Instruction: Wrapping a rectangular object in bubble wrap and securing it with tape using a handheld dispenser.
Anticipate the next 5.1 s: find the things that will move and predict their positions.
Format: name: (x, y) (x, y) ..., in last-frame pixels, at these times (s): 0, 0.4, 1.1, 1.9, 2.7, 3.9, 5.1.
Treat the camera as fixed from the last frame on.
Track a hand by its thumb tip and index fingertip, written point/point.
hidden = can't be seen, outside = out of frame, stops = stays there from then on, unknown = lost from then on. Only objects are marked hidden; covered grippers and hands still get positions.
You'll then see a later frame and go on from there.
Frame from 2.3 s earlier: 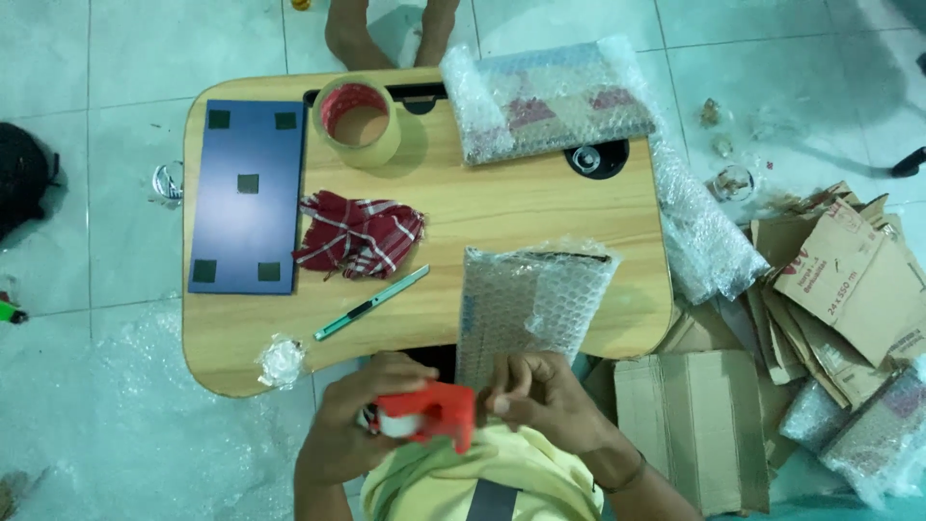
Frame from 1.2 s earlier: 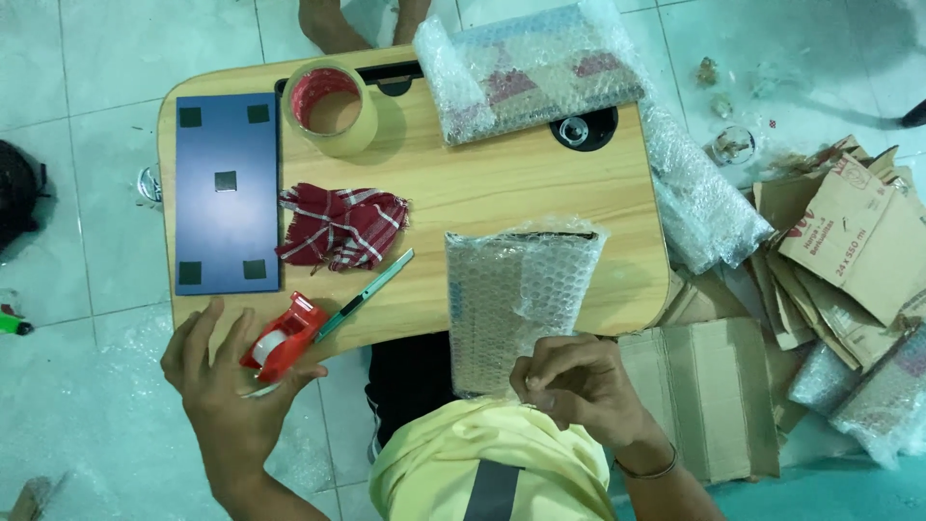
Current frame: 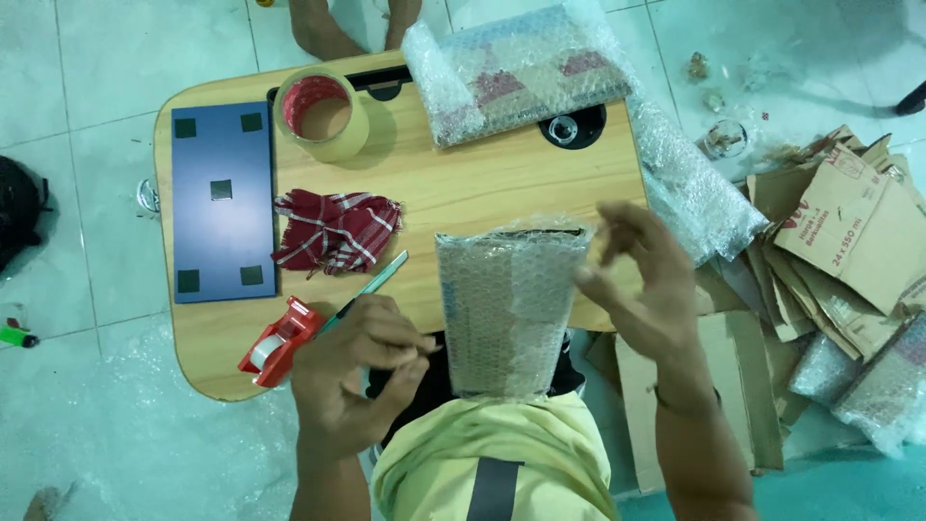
bubble-wrapped flat cardboard package: (508, 310) (522, 309) (534, 318) (557, 320) (557, 313) (516, 318) (578, 245)
left hand: (424, 364)/(405, 371) (525, 198)/(514, 198) (541, 252)/(541, 255) (550, 279)/(561, 279) (571, 342)/(549, 267) (492, 354)/(428, 278) (484, 378)/(473, 313)
right hand: (574, 277)/(602, 208) (543, 242)/(543, 226) (556, 252)/(559, 237) (573, 268)/(562, 247) (563, 279)/(570, 240) (546, 292)/(577, 246) (722, 227)/(705, 192)

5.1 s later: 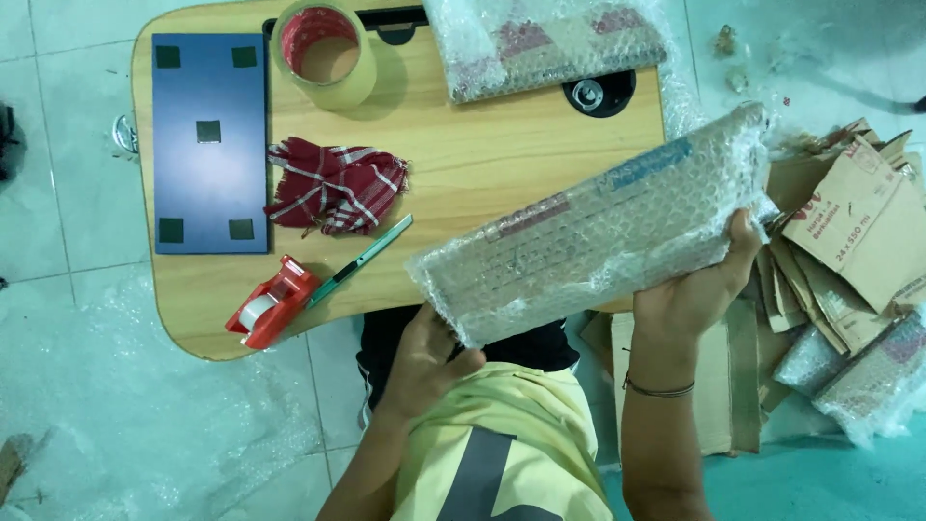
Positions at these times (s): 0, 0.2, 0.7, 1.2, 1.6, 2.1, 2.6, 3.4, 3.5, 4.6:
red tape dispenser: (273, 301) (273, 301) (273, 301) (273, 301) (273, 301) (273, 301) (273, 301) (273, 301) (273, 301) (398, 309)
bubble-wrapped flat cardboard package: (596, 232) (602, 232) (558, 257) (507, 345) (485, 333) (464, 310) (465, 308) (444, 304) (441, 292) (410, 250)
left hand: (480, 361)/(471, 293) (477, 337)/(478, 279) (431, 294)/(439, 257) (467, 318)/(487, 292) (453, 342)/(469, 254) (451, 280)/(449, 288) (465, 339)/(468, 277) (459, 310)/(460, 254) (418, 302)/(378, 202) (385, 337)/(369, 305)
right hand: (744, 222)/(726, 183) (748, 233)/(730, 202) (708, 281)/(714, 220) (545, 335)/(540, 228) (524, 298)/(518, 280) (511, 287)/(495, 262) (523, 289)/(508, 278) (495, 293)/(490, 269) (500, 264)/(500, 234) (424, 332)/(427, 307)

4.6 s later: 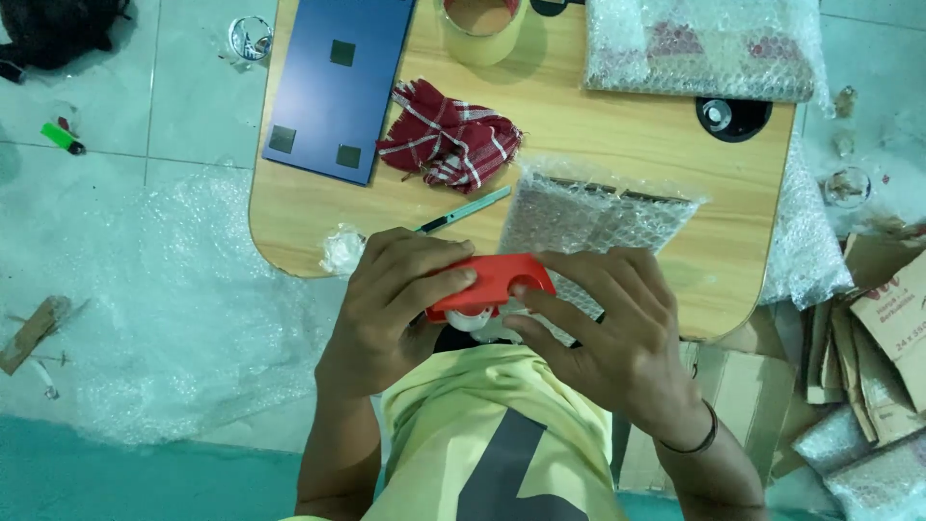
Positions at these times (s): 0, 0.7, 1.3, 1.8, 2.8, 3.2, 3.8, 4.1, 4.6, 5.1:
red tape dispenser: (488, 287) (494, 286) (497, 290) (500, 299) (440, 286) (314, 230) stops
left hand: (462, 310)/(470, 276) (464, 307)/(472, 270) (473, 297)/(479, 271) (479, 305)/(481, 273) (423, 305)/(408, 264) (311, 262)/(270, 218) (341, 272)/(263, 209) (521, 389)/(536, 353) (525, 372)/(528, 371) (433, 257)/(424, 250)
right hand: (508, 316)/(522, 293) (558, 341)/(570, 333) (555, 322)/(561, 317) (552, 333)/(563, 323) (580, 332)/(575, 328) (594, 320)/(594, 307) (583, 349)/(618, 220) (544, 367)/(560, 234) (544, 375)/(547, 239) (559, 253)/(634, 156)

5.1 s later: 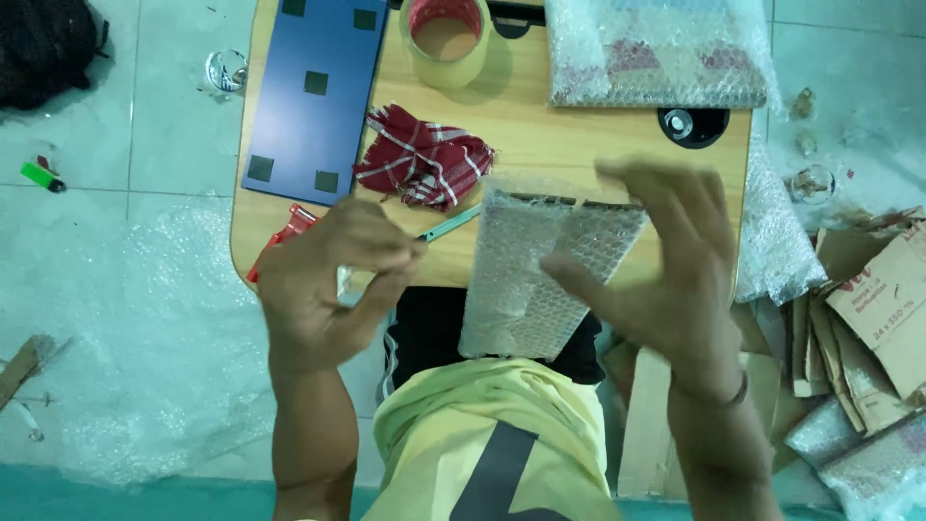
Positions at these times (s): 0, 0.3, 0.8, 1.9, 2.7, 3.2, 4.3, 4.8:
bubble-wrapped flat cardboard package: (540, 269) (537, 276) (540, 285) (539, 294) (535, 295) (531, 295) (548, 281) (555, 289)
left hand: (413, 267)/(403, 261) (489, 149)/(491, 133) (513, 184)/(522, 183) (510, 245)/(512, 239) (505, 264)/(517, 247) (506, 262)/(473, 220) (444, 268)/(425, 201) (316, 301)/(238, 255)
right hand: (536, 259)/(601, 164) (531, 224)/(541, 187) (544, 231)/(544, 206) (536, 228)/(537, 212) (535, 231)/(522, 210) (537, 239)/(521, 214) (589, 244)/(595, 165) (697, 273)/(720, 229)

